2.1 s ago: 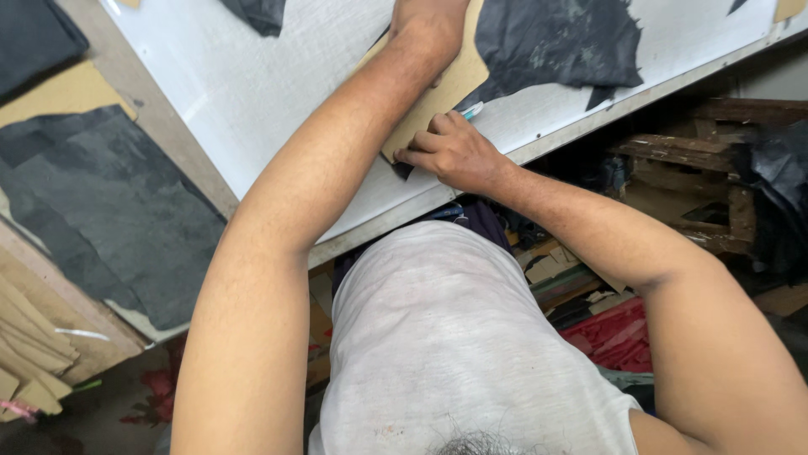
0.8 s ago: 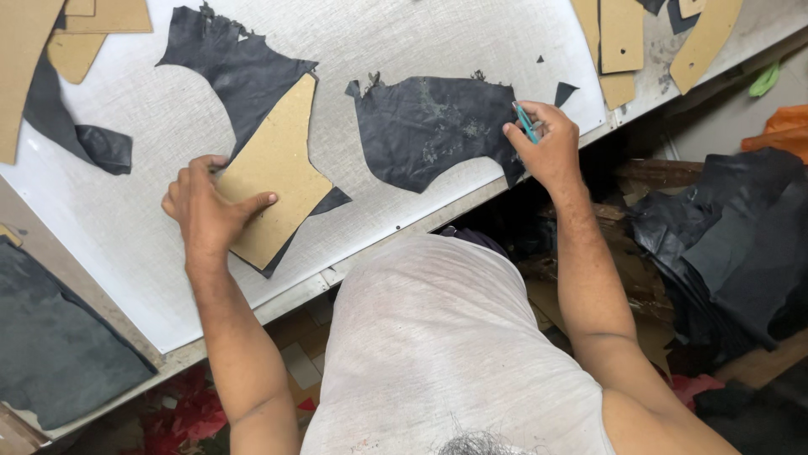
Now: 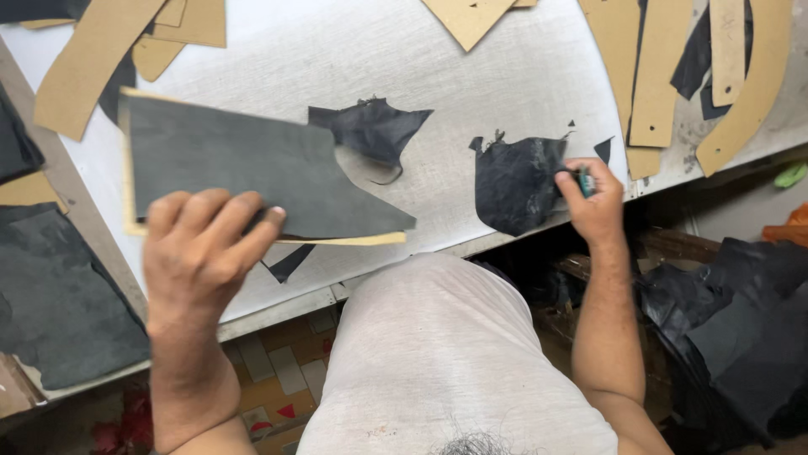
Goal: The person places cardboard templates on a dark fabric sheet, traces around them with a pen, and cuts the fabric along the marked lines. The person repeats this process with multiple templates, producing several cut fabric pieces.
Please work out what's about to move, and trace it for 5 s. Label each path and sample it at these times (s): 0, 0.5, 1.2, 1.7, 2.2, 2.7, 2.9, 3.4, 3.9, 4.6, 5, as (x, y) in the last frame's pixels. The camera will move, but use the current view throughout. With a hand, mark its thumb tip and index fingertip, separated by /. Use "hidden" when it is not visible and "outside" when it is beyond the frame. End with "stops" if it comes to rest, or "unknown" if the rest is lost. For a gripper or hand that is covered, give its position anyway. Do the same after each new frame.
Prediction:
teal craft knife: (585, 183) (301, 202) (645, 218) (599, 47) outside (459, 149) (476, 155) (603, 91) (685, 60) (698, 44) (540, 79)
boot-shaped cardboard template: (252, 183) (82, 254) (258, 86) outside outside outside outside outside outside hidden hidden
boot-shaped dark fabric piece: (246, 171) (16, 217) (250, 52) outside stops
mottled dark fabric offcut: (518, 183) (356, 213) (627, 234) hidden hidden hidden hidden hidden hidden hidden hidden
small ragged dark fabric offcut: (370, 130) (261, 214) (631, 211) hidden hidden hidden hidden hidden hidden hidden hidden
thin V-shaped fabric scrap: (288, 263) (288, 263) (288, 263) (288, 263) (302, 210) (379, 201) stops
pointed dark fabric piece: hidden hidden outside outside outside (358, 103) (358, 98) (321, 139) (318, 136) (301, 144) (301, 144)
short pale cardboard strip template: (727, 51) (727, 51) (727, 51) (727, 51) (727, 51) (727, 51) (727, 51) (727, 51) outside outside (505, 66)
left hand: (257, 217)/(265, 217) outside/(12, 286) (201, 68)/(228, 74) (338, 122)/(305, 71) (333, 231)/(310, 201) (360, 174)/(358, 179) (294, 141)/(280, 151) (274, 186)/(261, 180) (421, 173)/(375, 111) (277, 201)/(229, 183) (268, 202)/(231, 187)
right hand: (556, 173)/(562, 169) (307, 213)/(291, 198) (625, 229)/(643, 202) (568, 42)/(576, 16) outside (429, 158)/(423, 142) (449, 166)/(444, 152) (576, 94)/(578, 79) (659, 54)/(676, 52) (666, 46)/(687, 39) unknown

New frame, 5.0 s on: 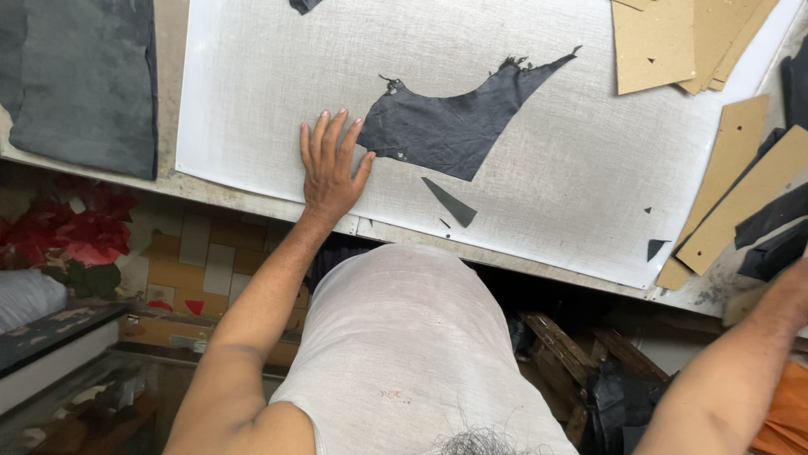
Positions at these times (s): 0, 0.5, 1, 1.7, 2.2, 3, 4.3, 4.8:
teal craft knife: (665, 203) (473, 127) (478, 131) (470, 127) (465, 124) hidden hidden (537, 263)
short pale cardboard strip template: (647, 179) (414, 138) (396, 123) (368, 131) (422, 133) (435, 137) (426, 131) (411, 134)
left hand: (371, 156)/(357, 124) (362, 162)/(357, 144) (359, 162)/(354, 139) (390, 186)/(375, 145) (408, 137)/(450, 122) (413, 144)/(464, 118) (422, 117)/(451, 117) (431, 140)/(445, 83)

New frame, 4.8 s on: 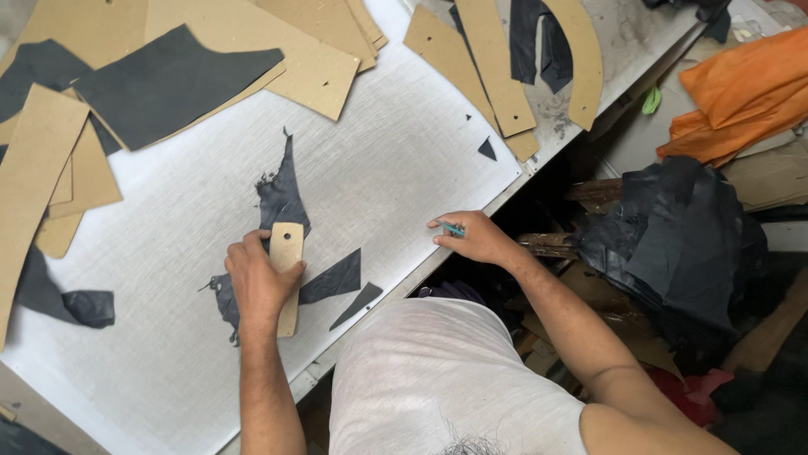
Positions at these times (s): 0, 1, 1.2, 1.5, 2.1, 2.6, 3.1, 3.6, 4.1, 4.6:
teal craft knife: (452, 230) (673, 61) (668, 46) outside (292, 106) (289, 230) (432, 163) (333, 124) (320, 135) (298, 287)
pointed dark fabric piece: (271, 215) (271, 215) (271, 215) (271, 215) (271, 215) (273, 265) (436, 196) (453, 159) stops
short pale cardboard strip template: (287, 278) (529, 112) (520, 46) stops
crescent cardboard template: (585, 51) outside outside outside stops
triangular dark fabric offcut: (335, 278) (335, 278) (335, 278) (335, 278) (335, 278) (335, 278) (335, 278) (390, 289) (334, 324) hidden
large jagged dark fabric piece: hidden outside outside outside (301, 70) (283, 141) (283, 141) (294, 141) (294, 132) (312, 304)
left hand: (300, 266)/(260, 235) (516, 91)/(498, 73) (536, 170)/(531, 161) (599, 337)/(597, 330) (536, 248)/(518, 230) (542, 277)/(526, 261) (582, 313)/(583, 305) (424, 278)/(416, 257) (344, 307)/(330, 283) (357, 326)/(240, 310)
right hand: (436, 243)/(431, 227) (657, 22)/(677, 20) (660, 1)/(663, 2) (488, 0)/outside (290, 130)/(273, 106) (294, 241)/(287, 231) (449, 189)/(453, 171) (321, 152)/(325, 130) (318, 166)/(321, 149) (303, 312)/(298, 305)

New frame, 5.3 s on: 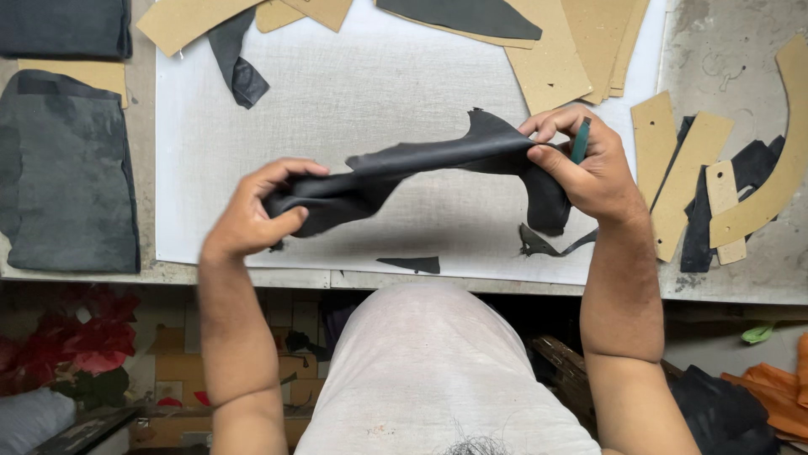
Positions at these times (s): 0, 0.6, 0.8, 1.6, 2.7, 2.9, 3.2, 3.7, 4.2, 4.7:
teal craft knife: (581, 142) (545, 156) (514, 148) (536, 187) (541, 173) (544, 186) (551, 216) (616, 214) stops
boot-shaped cardboard template: (461, 28) (461, 28) (461, 28) (461, 28) (461, 28) (461, 28) (461, 28) (461, 28) outside outside
boot-shaped dark fabric piece: (465, 14) (465, 14) (465, 14) (465, 14) (465, 14) (465, 14) (465, 14) (465, 14) outside outside
large jagged dark fabric piece: (423, 164) (407, 136) (397, 138) (404, 159) (404, 155) (402, 149) (401, 168) stops
long tapered cardboard template: (545, 57) (545, 57) (545, 57) (545, 57) (545, 57) (545, 57) (545, 57) (545, 57) outside outside
left hand: (301, 218)/(320, 179) (326, 150)/(307, 148) (313, 153)/(305, 155) (309, 177)/(302, 170) (478, 189)/(477, 144) (483, 190)/(493, 149) (492, 198)/(507, 158) (406, 4)/outside outside (438, 9)/(427, 3)
right hand: (532, 149)/(543, 141) (519, 153)/(531, 148) (489, 156)/(507, 163) (510, 185)/(523, 188) (524, 168)/(535, 181) (518, 176)/(525, 180) (530, 215)/(533, 215) (557, 151)/(576, 130) (601, 71)/(601, 62) (501, 84)/(493, 78)

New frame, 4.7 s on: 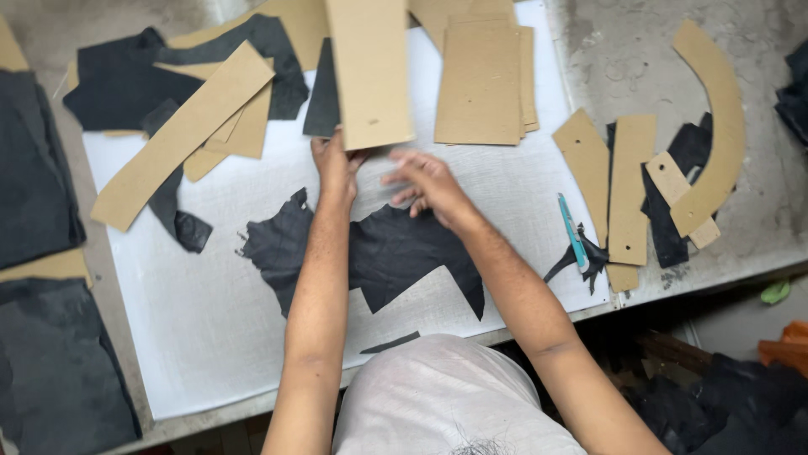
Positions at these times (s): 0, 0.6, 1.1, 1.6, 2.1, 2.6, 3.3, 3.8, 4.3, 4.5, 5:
teal craft knife: (572, 233) (572, 233) (572, 233) (572, 233) (572, 233) (572, 233) (572, 233) (572, 233) (572, 233) (572, 233) (552, 206)
boot-shaped dark fabric piece: (323, 91) (291, 129) stops
large jagged dark fabric piece: (366, 250) (366, 250) (366, 250) (366, 250) (366, 250) (334, 269) (346, 266) stops
long tapered cardboard template: (371, 63) (319, 174) stops
curved shoe-shaped cardboard template: hidden hidden hidden (589, 76) (421, 239) (402, 256) (397, 245) (396, 240) (406, 235) (439, 153) (475, 130)
left hand: (336, 125)/(328, 122) (361, 151)/(322, 121) (451, 280)/(451, 248) (311, 294)/(280, 274) (312, 290)/(285, 272) (271, 273)/(262, 283) (332, 268)/(334, 251) (332, 264)/(329, 254) (344, 258)/(337, 242) (345, 258)/(321, 234) (272, 315)/(255, 314)
right hand: (405, 164)/(399, 159) (486, 145)/(523, 109) (494, 113)/(520, 101) (559, 76)/(566, 63) (466, 276)/(445, 276) (411, 292)/(397, 282) (431, 270)/(422, 261) (464, 254)/(457, 237) (463, 239)/(456, 232) (491, 204)/(499, 180) (557, 229)/(561, 211)

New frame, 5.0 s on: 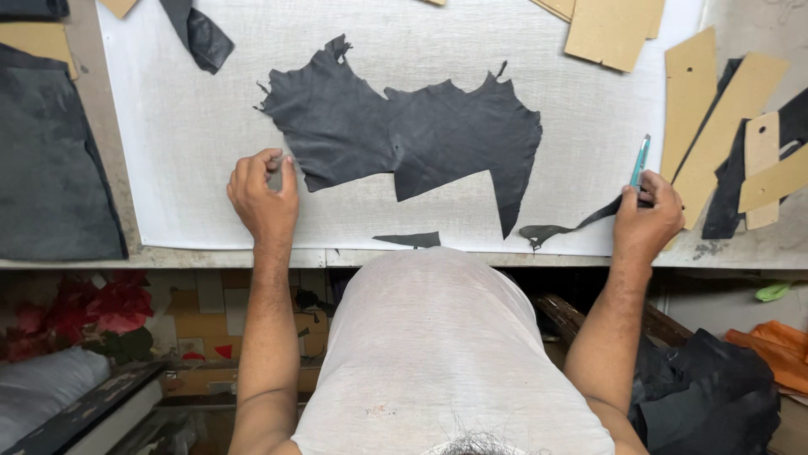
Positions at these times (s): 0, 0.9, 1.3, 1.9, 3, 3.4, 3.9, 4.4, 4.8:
teal craft knife: (640, 164) (661, 210) (685, 226) (620, 175) (540, 156) (517, 158) (513, 165) (397, 108) (319, 52)
long rectangular cardboard template: (728, 136) (728, 136) (735, 143) (513, 97) (409, 146) (400, 123) (399, 131) (356, 124) (391, 138)
left hand: (297, 160)/(280, 151) (309, 155)/(301, 162) (319, 157)/(313, 144) (391, 193)/(373, 145) (347, 145)/(352, 117) (344, 151)/(336, 119) (343, 156)/(338, 125) (397, 192)/(382, 145) (405, 197)/(389, 148)
right hand: (628, 192)/(645, 174) (646, 198)/(641, 184) (662, 217)/(706, 225) (587, 163)/(605, 148) (498, 158)/(515, 136) (494, 157)/(496, 148) (494, 159)/(496, 150) (400, 121)/(390, 98) (315, 129)/(305, 125)

